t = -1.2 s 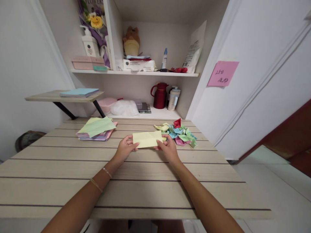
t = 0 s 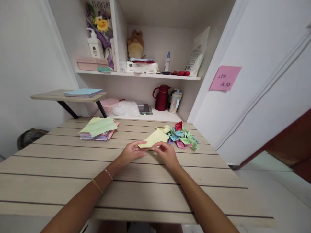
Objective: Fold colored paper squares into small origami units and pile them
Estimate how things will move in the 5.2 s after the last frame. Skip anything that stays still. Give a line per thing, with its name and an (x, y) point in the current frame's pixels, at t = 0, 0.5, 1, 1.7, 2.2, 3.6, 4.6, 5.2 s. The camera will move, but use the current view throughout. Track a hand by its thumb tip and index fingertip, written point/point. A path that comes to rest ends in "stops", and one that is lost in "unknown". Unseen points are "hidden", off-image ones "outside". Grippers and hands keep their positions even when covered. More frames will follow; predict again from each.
yellow origami paper: (154, 138) (152, 141) (153, 140) (146, 148) (147, 148) (147, 156) (150, 155) (144, 157)
left hand: (145, 156)/(146, 144) (145, 151)/(143, 142) (144, 148)/(145, 147) (143, 148)/(144, 142) (145, 157)/(146, 144) (148, 160)/(145, 158) (149, 159)/(145, 152) (145, 150)/(148, 148)
right hand: (153, 149)/(154, 148) (154, 147)/(160, 135) (154, 148)/(152, 148) (151, 156)/(148, 145) (150, 157)/(149, 149) (149, 153)/(149, 153) (150, 156)/(146, 148) (149, 157)/(142, 144)

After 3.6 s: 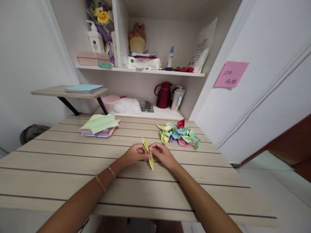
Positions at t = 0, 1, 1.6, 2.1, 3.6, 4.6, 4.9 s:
yellow origami paper: (148, 153) (151, 153) (145, 154) (150, 152) (150, 146) (150, 146) (148, 148)
left hand: (149, 157)/(146, 156) (150, 156)/(147, 150) (146, 148)/(149, 146) (148, 153)/(150, 143) (145, 145)/(145, 136) (146, 150)/(146, 145) (144, 144)/(143, 138)
right hand: (151, 150)/(150, 151) (151, 153)/(147, 145) (150, 155)/(143, 142) (155, 149)/(152, 143) (158, 143)/(158, 141) (158, 144)/(156, 142) (156, 147)/(153, 145)

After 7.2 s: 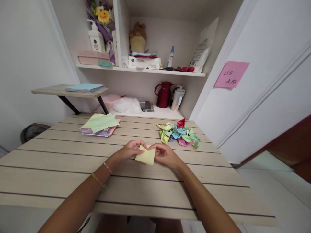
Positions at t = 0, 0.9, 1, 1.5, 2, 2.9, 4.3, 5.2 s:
yellow origami paper: (146, 155) (149, 152) (147, 150) (150, 148) (152, 146) (147, 148) (152, 155) (152, 149)
left hand: (145, 152)/(146, 148) (146, 147)/(145, 143) (146, 145)/(145, 144) (149, 158)/(151, 145) (148, 155)/(146, 148) (146, 143)/(147, 143) (148, 146)/(152, 149) (151, 151)/(148, 150)
right hand: (153, 159)/(149, 150) (156, 147)/(153, 146) (155, 151)/(150, 148) (153, 151)/(150, 146) (154, 150)/(152, 145) (155, 147)/(154, 137) (157, 150)/(150, 143) (154, 150)/(150, 143)

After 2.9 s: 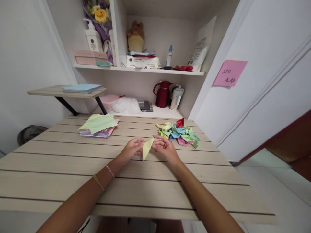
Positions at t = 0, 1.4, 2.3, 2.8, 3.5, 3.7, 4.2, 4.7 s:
yellow origami paper: (147, 148) (151, 156) (152, 150) (155, 150) (150, 146) (149, 144) (150, 148) (149, 150)
left hand: (145, 144)/(146, 143) (147, 147)/(151, 149) (150, 152)/(147, 150) (153, 158)/(153, 151) (147, 148)/(147, 143) (147, 149)/(147, 144) (147, 148)/(145, 144) (147, 146)/(146, 145)
right hand: (154, 147)/(154, 137) (156, 150)/(149, 144) (153, 151)/(149, 143) (157, 149)/(152, 143) (154, 148)/(149, 140) (153, 149)/(150, 144) (154, 145)/(153, 141) (151, 149)/(150, 144)

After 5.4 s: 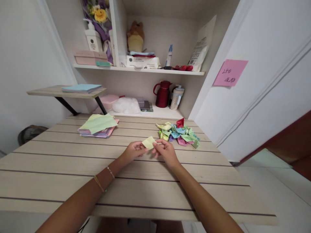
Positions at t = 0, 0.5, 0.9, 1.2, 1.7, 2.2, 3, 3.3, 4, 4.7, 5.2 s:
yellow origami paper: (149, 143) (149, 143) (148, 148) (148, 151) (148, 147) (148, 146) (151, 150) (151, 152) (148, 149) (148, 147) (148, 151)
left hand: (149, 151)/(147, 148) (146, 145)/(146, 146) (149, 149)/(147, 146) (147, 148)/(146, 148) (146, 145)/(145, 146) (145, 144)/(145, 145) (148, 147)/(146, 146) (150, 149)/(149, 150) (147, 148)/(148, 144) (148, 152)/(144, 147) (148, 150)/(149, 148)
right hand: (155, 144)/(154, 144) (153, 147)/(153, 147) (152, 148)/(152, 145) (152, 148)/(149, 147) (152, 148)/(149, 141) (152, 149)/(148, 140) (152, 152)/(148, 146) (153, 151)/(152, 150) (151, 149)/(149, 144) (150, 150)/(149, 146) (151, 151)/(149, 150)

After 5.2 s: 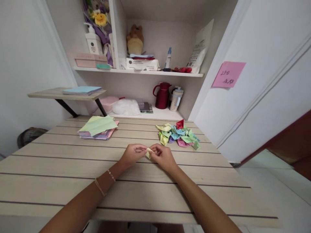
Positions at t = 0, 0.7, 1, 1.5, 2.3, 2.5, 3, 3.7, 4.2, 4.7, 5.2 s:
left hand: (148, 152)/(149, 150) (146, 149)/(146, 147) (145, 148)/(144, 147) (147, 152)/(147, 145) (144, 148)/(146, 147) (145, 151)/(148, 150) (147, 153)/(148, 154) (148, 154)/(148, 154) (146, 152)/(147, 155) (146, 153)/(148, 151) (146, 153)/(149, 154)

